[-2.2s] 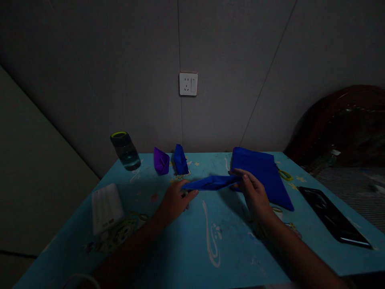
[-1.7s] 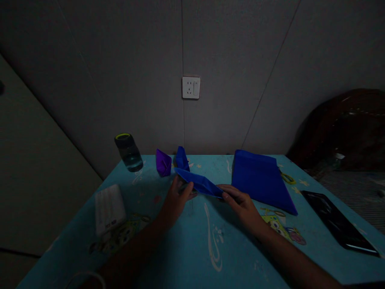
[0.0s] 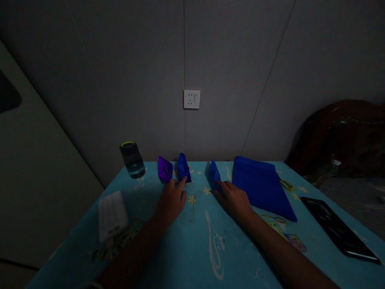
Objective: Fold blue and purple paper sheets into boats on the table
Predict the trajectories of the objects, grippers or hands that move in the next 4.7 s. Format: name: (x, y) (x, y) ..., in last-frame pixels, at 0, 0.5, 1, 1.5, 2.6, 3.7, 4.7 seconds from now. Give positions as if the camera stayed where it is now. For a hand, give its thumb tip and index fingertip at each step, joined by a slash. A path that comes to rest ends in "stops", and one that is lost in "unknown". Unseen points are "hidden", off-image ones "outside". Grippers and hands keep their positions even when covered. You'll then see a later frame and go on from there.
dark blue paper boat: (183, 167) (183, 167) (191, 171) (188, 170) (222, 186) (217, 190) (207, 191)
left hand: (185, 190)/(186, 177) (184, 190)/(186, 178) (185, 188)/(186, 190) (185, 187)/(187, 175) (197, 202)/(202, 200) (194, 200)/(199, 196) (187, 186)/(186, 178)
right hand: (217, 191)/(217, 183) (217, 190)/(219, 181) (215, 200)/(210, 190) (213, 202)/(207, 195) (245, 182)/(241, 173) (234, 188)/(233, 182) (233, 191)/(231, 192)

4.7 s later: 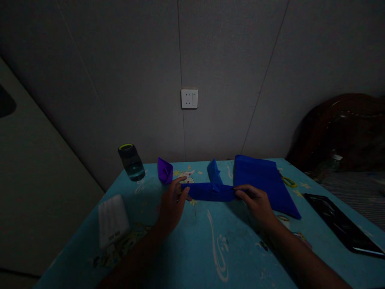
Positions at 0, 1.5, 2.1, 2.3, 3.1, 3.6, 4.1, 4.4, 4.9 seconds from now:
dark blue paper boat: (209, 192) (207, 215) (214, 222) (210, 224) (213, 232) (211, 228) (208, 225) (208, 227) (212, 228)
left hand: (188, 187)/(186, 179) (213, 206)/(214, 198) (216, 210)/(218, 206) (213, 207)/(218, 206) (207, 204)/(223, 240) (209, 205)/(218, 229) (205, 200)/(222, 217) (207, 202)/(214, 195) (211, 211)/(220, 199)
right hand: (235, 191)/(233, 192) (220, 206)/(223, 224) (230, 192)/(231, 206) (229, 193)/(223, 201) (230, 194)/(226, 202) (230, 195)/(226, 190) (228, 195)/(224, 182) (224, 200)/(222, 205) (227, 210)/(220, 196)

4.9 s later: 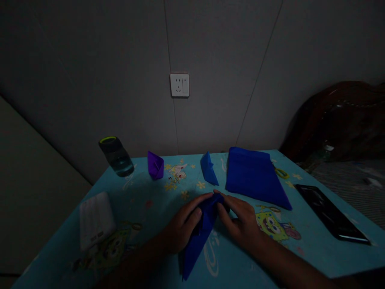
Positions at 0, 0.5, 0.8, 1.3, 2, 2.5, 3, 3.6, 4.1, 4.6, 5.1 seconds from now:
dark blue paper boat: (202, 226) (202, 227) (203, 215) (201, 211) (200, 214) (205, 196) (205, 203) (206, 207) (186, 188) (191, 193) (191, 188)
left hand: (201, 208)/(211, 194) (205, 219)/(213, 199) (209, 219)/(213, 193) (208, 215)/(205, 202) (201, 198)/(206, 209) (208, 212)/(204, 186) unknown
right hand: (218, 206)/(211, 192) (219, 208)/(210, 196) (218, 204)/(213, 215) (212, 195)/(213, 209) (203, 209)/(210, 227) (213, 194)/(214, 208) (210, 197)/(216, 210) (209, 199)/(208, 193) (202, 228)/(196, 207) (197, 239)/(189, 219) (200, 226)/(195, 215)

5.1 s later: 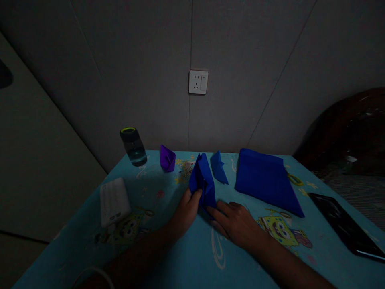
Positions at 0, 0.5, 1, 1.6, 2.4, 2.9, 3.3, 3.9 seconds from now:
dark blue paper boat: (203, 183) (200, 180) (207, 188) (216, 197) (219, 203) (219, 186) stops
right hand: (210, 220)/(205, 209) (214, 218)/(208, 213) (216, 218)/(207, 207) (223, 196)/(216, 193) (242, 185)/(237, 187) (248, 179)/(243, 176) (247, 183)/(246, 183) (245, 180)/(245, 189)

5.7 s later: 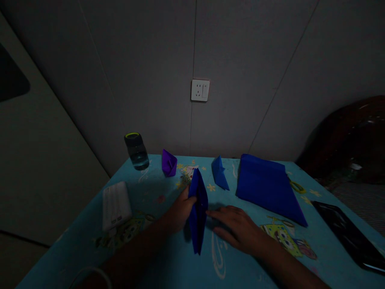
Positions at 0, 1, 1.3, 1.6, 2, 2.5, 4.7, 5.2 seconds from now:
dark blue paper boat: (198, 208) (207, 231) (207, 235) (207, 226) (204, 217) (199, 213) (191, 168) (192, 167)
left hand: (201, 196)/(203, 184) (211, 219)/(220, 202) (214, 223)/(227, 213) (210, 209)/(213, 206) (206, 202)/(208, 196) (201, 189)/(203, 190) (185, 176)/(186, 170) (172, 176)/(172, 167)
right hand: (215, 230)/(205, 215) (225, 205)/(218, 198) (224, 206)/(217, 200) (218, 211)/(211, 202) (212, 233)/(207, 217) (211, 237)/(204, 220) (196, 184)/(197, 188) (195, 181)/(198, 175)

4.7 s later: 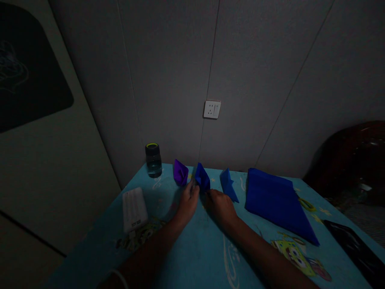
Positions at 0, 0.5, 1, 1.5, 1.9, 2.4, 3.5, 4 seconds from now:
light blue paper boat: (227, 185) (227, 185) (227, 183) (217, 179) stops
blue paper sheet: (275, 201) (275, 201) (275, 201) (275, 201) (275, 201) (277, 196) outside outside
left hand: (199, 186)/(199, 180) (185, 185)/(184, 177) (181, 185)/(187, 181) (184, 185)/(188, 181) (183, 184)/(186, 179) (189, 184)/(190, 178) outside/(242, 257) (177, 255)/(178, 240)
right hand: (208, 194)/(208, 198) (206, 191)/(208, 186) (230, 196)/(230, 187) (223, 188)/(218, 183) (221, 187)/(217, 181) (255, 213)/(253, 197) outside outside/(210, 284)

